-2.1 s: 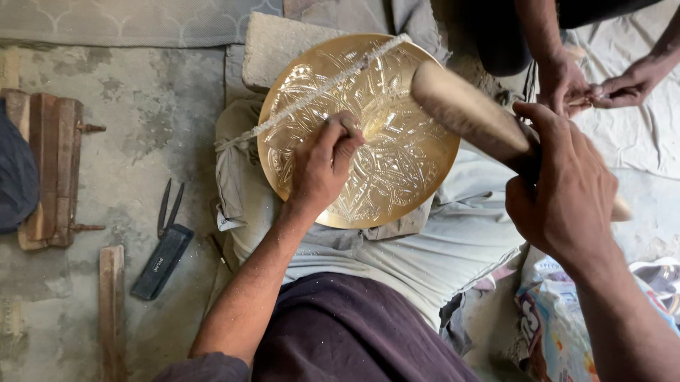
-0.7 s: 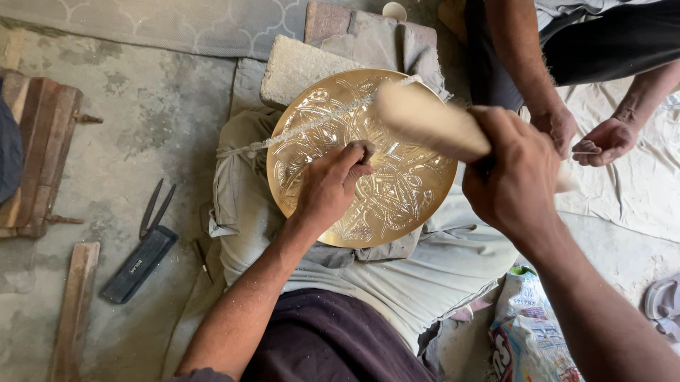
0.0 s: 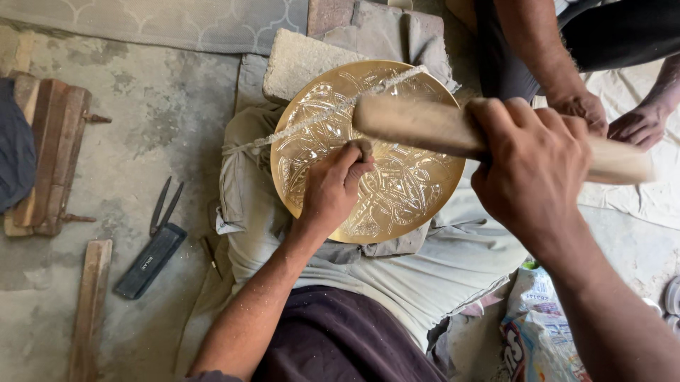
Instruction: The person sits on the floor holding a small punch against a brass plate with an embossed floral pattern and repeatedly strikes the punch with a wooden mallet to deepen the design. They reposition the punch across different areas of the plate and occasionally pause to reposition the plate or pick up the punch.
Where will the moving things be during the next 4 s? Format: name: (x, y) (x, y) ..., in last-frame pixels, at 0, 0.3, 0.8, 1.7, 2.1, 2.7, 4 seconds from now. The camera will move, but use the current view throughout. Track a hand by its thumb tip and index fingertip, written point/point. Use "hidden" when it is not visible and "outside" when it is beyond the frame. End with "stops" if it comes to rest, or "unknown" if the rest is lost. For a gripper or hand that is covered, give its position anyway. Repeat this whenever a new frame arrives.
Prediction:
wooden mallet stick: (499, 138) (461, 126) (448, 121) (468, 141) (508, 151) (447, 140) (514, 162)
small metal punch: (362, 151) (363, 150) (360, 155) (359, 163) (357, 170) (354, 165) (348, 199)
left hand: (369, 160)/(366, 154) (372, 160)/(366, 154) (372, 163)/(365, 161) (372, 167)/(365, 162) (373, 170)/(364, 167) (373, 173)/(364, 173) (368, 186)/(358, 182)
right hand: (484, 140)/(474, 114) (482, 147)/(473, 114) (470, 143)/(461, 117) (465, 140)/(462, 121) (469, 146)/(462, 125) (467, 143)/(459, 127) (434, 157)/(442, 150)

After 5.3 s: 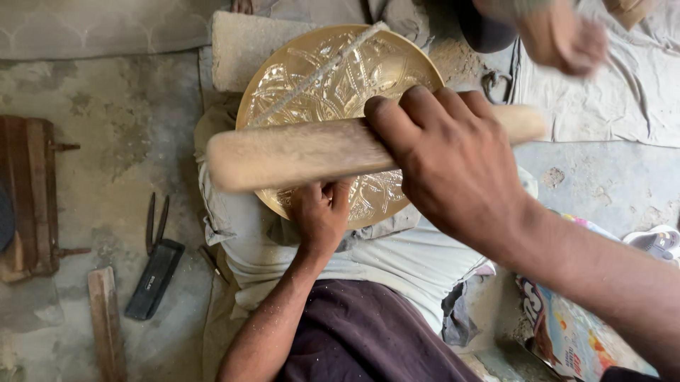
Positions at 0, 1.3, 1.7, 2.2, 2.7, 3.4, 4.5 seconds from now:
wooden mallet stick: (377, 144) (455, 148) (440, 155) (449, 166) (449, 182) (434, 190) (446, 199)
small metal punch: (327, 191) (354, 169) (353, 167) (348, 178) (342, 190) (343, 190) (347, 198)
left hand: (349, 175)/(338, 177) (363, 174)/(359, 166) (360, 180)/(356, 171) (356, 185)/(352, 177) (355, 194)/(351, 184) (350, 201)/(348, 190) (347, 210)/(351, 196)
right hand: (399, 130)/(390, 118) (444, 150)/(441, 130) (446, 164)/(447, 140) (444, 170)/(458, 158) (437, 174)/(441, 156) (435, 193)/(441, 179) (458, 207)/(456, 191)

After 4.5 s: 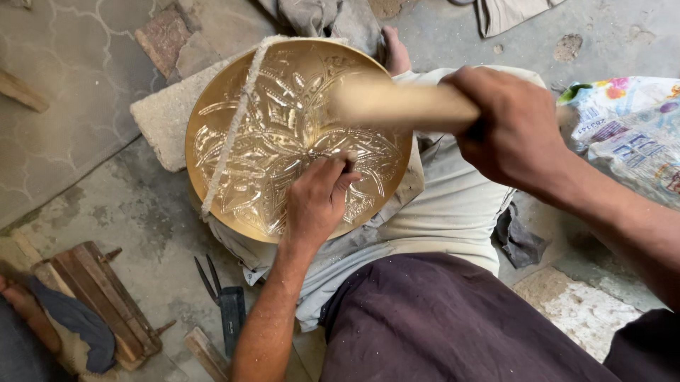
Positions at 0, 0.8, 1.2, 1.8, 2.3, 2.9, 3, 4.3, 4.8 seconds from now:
wooden mallet stick: (446, 109) (453, 94) (451, 130) (462, 147) (471, 151) (466, 130) (456, 131) (463, 155) (459, 160)
small metal punch: (348, 160) (345, 169) (348, 173) (349, 179) (348, 182) (353, 178) (352, 180) (349, 186) (350, 188)
left hand: (355, 172)/(352, 156) (355, 183)/(350, 168) (355, 186)/(351, 169) (356, 191)/(352, 174) (359, 192)/(354, 176) (359, 191)/(354, 176) (358, 191)/(352, 181) (356, 195)/(350, 184) (357, 197)/(353, 186)
right hand: (464, 111)/(453, 95) (456, 132)/(457, 111) (462, 141)/(460, 117) (460, 147)/(462, 120) (460, 152)/(462, 127) (461, 146)/(464, 122) (460, 152)/(467, 128) (460, 158)/(458, 135) (459, 159)/(458, 137)

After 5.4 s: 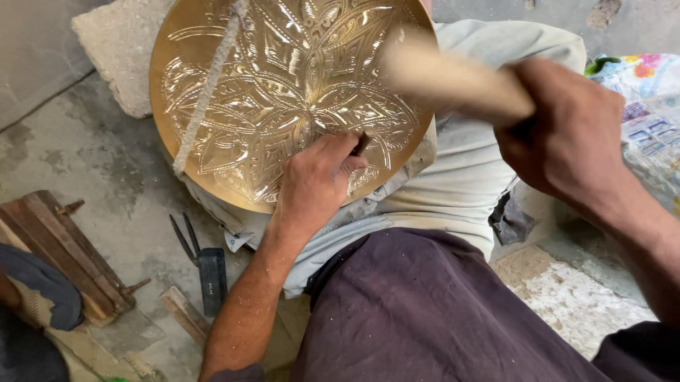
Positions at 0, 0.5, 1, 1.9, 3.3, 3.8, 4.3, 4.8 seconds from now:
wooden mallet stick: (494, 95) (504, 96) (496, 96) (478, 68) (469, 99) (454, 96) (475, 68) (471, 96)
left hand: (367, 157)/(361, 141) (368, 159)/(357, 147) (368, 156)/(354, 143) (365, 154)/(350, 141) (358, 157)/(350, 142) (358, 158)/(349, 142) (359, 159)/(349, 134) (361, 161)/(351, 144)
right hand: (495, 117)/(498, 87) (499, 100)/(503, 83) (498, 106)/(498, 85) (481, 107)/(498, 83) (489, 127)/(496, 112) (475, 128)/(482, 114) (474, 120)/(491, 78) (485, 125)/(492, 110)

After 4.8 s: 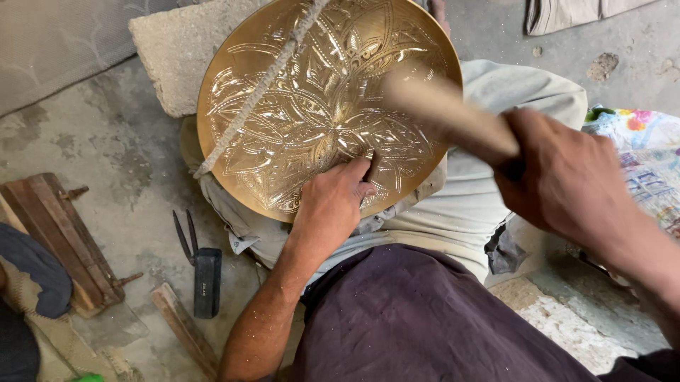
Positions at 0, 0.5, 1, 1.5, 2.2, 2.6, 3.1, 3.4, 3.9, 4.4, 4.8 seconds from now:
wooden mallet stick: (483, 138) (485, 176) (542, 175) (529, 180) (532, 184) (531, 183) (559, 145) (495, 123) (479, 120) (500, 138) (484, 154)
small metal punch: (371, 167) (340, 170) (203, 173) (288, 221) (304, 211) (301, 205) (331, 168) (333, 167) (338, 169) (363, 170) (356, 171)
embossed brass plate: (330, 106) (330, 106) (330, 106) (343, 115) (349, 125) (350, 127) (344, 131) stops
left hand: (375, 184)/(368, 168) (348, 182)/(338, 177) (255, 172)/(226, 183) (308, 228)/(292, 217) (329, 219)/(309, 206) (326, 212)/(307, 203) (348, 176)/(332, 164) (351, 180)/(334, 165) (354, 180)/(342, 164) (359, 180)/(361, 166) (365, 182)/(366, 163)
right hand: (494, 165)/(501, 153) (494, 198)/(506, 171) (510, 197)/(530, 185) (496, 186)/(515, 173) (497, 189)/(516, 180) (497, 190)/(515, 181) (514, 191)/(543, 157) (498, 156)/(519, 106) (506, 145)/(491, 103) (507, 177)/(506, 136) (509, 174)/(509, 139)

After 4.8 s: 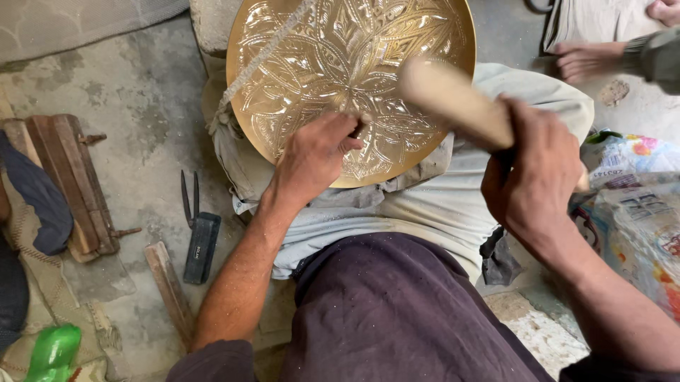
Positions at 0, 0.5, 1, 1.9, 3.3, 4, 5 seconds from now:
wooden mallet stick: (483, 119) (500, 117) (492, 132) (490, 114) (465, 55) (490, 66) (482, 141)
small metal punch: (358, 126) (357, 124) (367, 132) (359, 127) (328, 117) (331, 120) (353, 132)
left hand: (365, 138)/(369, 119) (364, 140)/(355, 123) (353, 138)/(372, 124) (364, 140)/(361, 122) (345, 126)/(332, 123) (345, 125)/(333, 120) (352, 137)/(354, 125)
right hand: (505, 144)/(509, 100) (500, 123)/(502, 83) (501, 154)/(514, 114) (495, 130)/(504, 79) (470, 89)/(481, 30) (458, 63)/(441, 32) (488, 146)/(485, 100)

